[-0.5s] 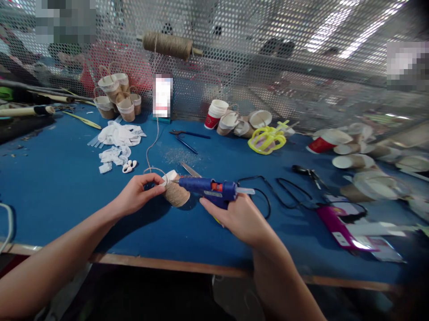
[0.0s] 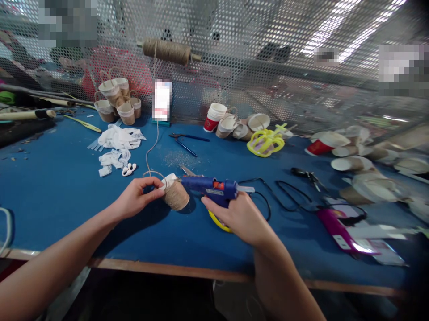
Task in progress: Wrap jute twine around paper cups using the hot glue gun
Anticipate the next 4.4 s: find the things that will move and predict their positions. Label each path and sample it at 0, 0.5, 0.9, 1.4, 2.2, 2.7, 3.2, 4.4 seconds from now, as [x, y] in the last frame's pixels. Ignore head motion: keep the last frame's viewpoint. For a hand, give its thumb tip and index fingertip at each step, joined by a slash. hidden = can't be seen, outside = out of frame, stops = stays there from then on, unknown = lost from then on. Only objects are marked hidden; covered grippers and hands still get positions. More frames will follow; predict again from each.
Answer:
blue hot glue gun: [215, 188] [214, 185] [214, 187] [214, 190] [214, 191] [214, 184] [214, 191] [220, 163]
right hand: [204, 197]/[214, 208] [204, 195]/[215, 206] [204, 196]/[217, 208] [203, 199]/[215, 208] [202, 200]/[216, 211] [204, 194]/[216, 206] [202, 200]/[211, 207] [218, 166]/[220, 173]

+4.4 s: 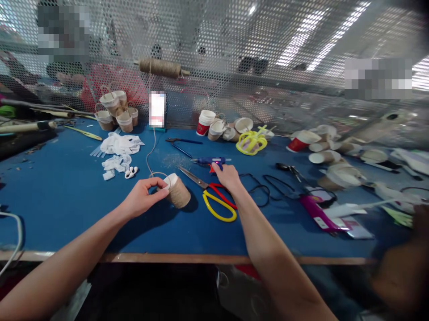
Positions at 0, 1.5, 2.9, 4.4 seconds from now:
twine-wrapped paper cup: [178, 191] [183, 206] stops
strand of jute twine: [148, 164] [173, 165] [171, 165] [157, 169]
left hand: [168, 190]/[167, 194] [171, 199]/[168, 201] [170, 202]/[171, 198] [175, 200]/[171, 206]
right hand: [213, 165]/[215, 172] [188, 180]/[190, 184] [187, 187]/[193, 189] [175, 195]/[178, 193]

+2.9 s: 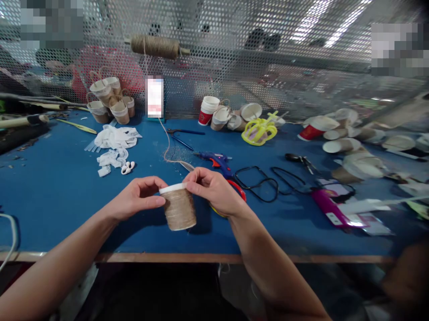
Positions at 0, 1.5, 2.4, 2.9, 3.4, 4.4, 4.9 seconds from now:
twine-wrapped paper cup: [178, 206] [179, 206] [177, 188] stops
blue hot glue gun: [219, 161] [219, 161] [221, 155] [225, 152] [212, 179] [207, 185] [209, 182]
strand of jute twine: [168, 160] [153, 165] [150, 164] stops
left hand: [167, 201]/[168, 196] [173, 198]/[169, 204] [168, 188]/[164, 194] [167, 187]/[164, 193] [166, 183]/[163, 188] stops
right hand: [185, 185]/[192, 186] [172, 193]/[176, 190] [217, 159]/[224, 155] [216, 162]/[216, 162] [200, 188]/[202, 189] [200, 192]/[200, 193] [201, 190]/[200, 189]

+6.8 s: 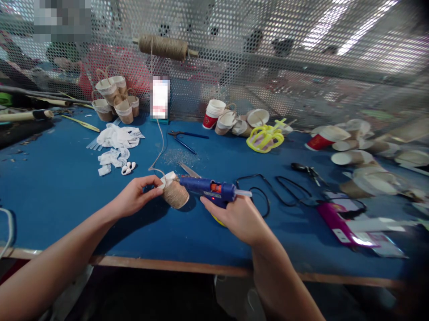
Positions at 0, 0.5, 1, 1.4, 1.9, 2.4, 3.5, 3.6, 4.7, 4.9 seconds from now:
blue hot glue gun: [212, 190] [212, 191] [213, 189] [209, 192] [214, 186] [213, 185] [213, 185] [213, 187] [211, 183] [212, 179]
right hand: [206, 197]/[206, 203] [203, 199]/[205, 200] [203, 196]/[207, 201] [201, 200]/[201, 200] [203, 194]/[206, 195] [203, 191]/[207, 194] [203, 193]/[206, 195] [203, 194]/[205, 196] [202, 190]/[204, 193] [201, 189]/[205, 194]

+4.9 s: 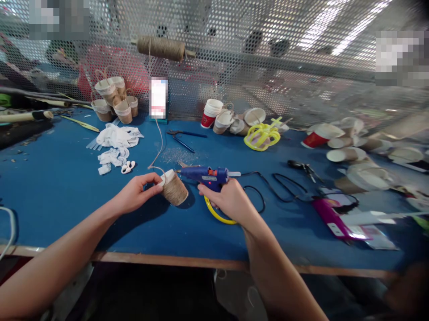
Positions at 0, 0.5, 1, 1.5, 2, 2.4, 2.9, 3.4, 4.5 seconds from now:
twine-wrapped paper cup: [174, 188] [172, 185] [170, 189] [173, 194] [172, 200] stops
blue hot glue gun: [210, 176] [216, 157] [214, 160] [211, 165] stops
strand of jute twine: [152, 163] [152, 161] [154, 160] [170, 145] [170, 151] [172, 152] [174, 148] [170, 154] [169, 153]
left hand: [162, 186]/[162, 190] [163, 184]/[162, 190] [164, 188]/[164, 191] [164, 188]/[163, 192] [164, 190]/[161, 194] [161, 194]/[159, 197] [157, 193]/[158, 194] [168, 198]/[165, 198] [169, 196]/[165, 198]
right hand: [200, 186]/[204, 191] [210, 161]/[216, 168] [186, 160]/[190, 167] [180, 172]/[185, 176] [182, 177]/[186, 181] [182, 178]/[188, 186] [184, 180]/[191, 185] [176, 187]/[180, 189] [176, 186]/[182, 189]

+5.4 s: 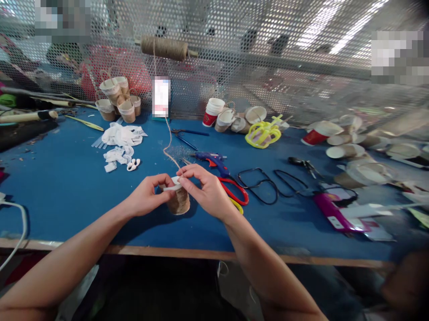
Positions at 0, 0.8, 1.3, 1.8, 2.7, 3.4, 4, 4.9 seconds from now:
twine-wrapped paper cup: [177, 196] [175, 194] [175, 195] [179, 186] stops
blue hot glue gun: [216, 161] [214, 160] [214, 159] [221, 158] [213, 182] stops
strand of jute twine: [166, 153] [164, 158] [157, 156] stops
left hand: [173, 192]/[171, 194] [174, 188]/[168, 189] [169, 192]/[164, 193] [171, 183]/[167, 186] stops
right hand: [182, 179]/[182, 183] [192, 149]/[186, 148] [216, 169]/[217, 169] [209, 170]/[209, 169] [202, 189]/[203, 191] [203, 189]/[204, 191] [202, 190]/[205, 193] [204, 189]/[203, 190]

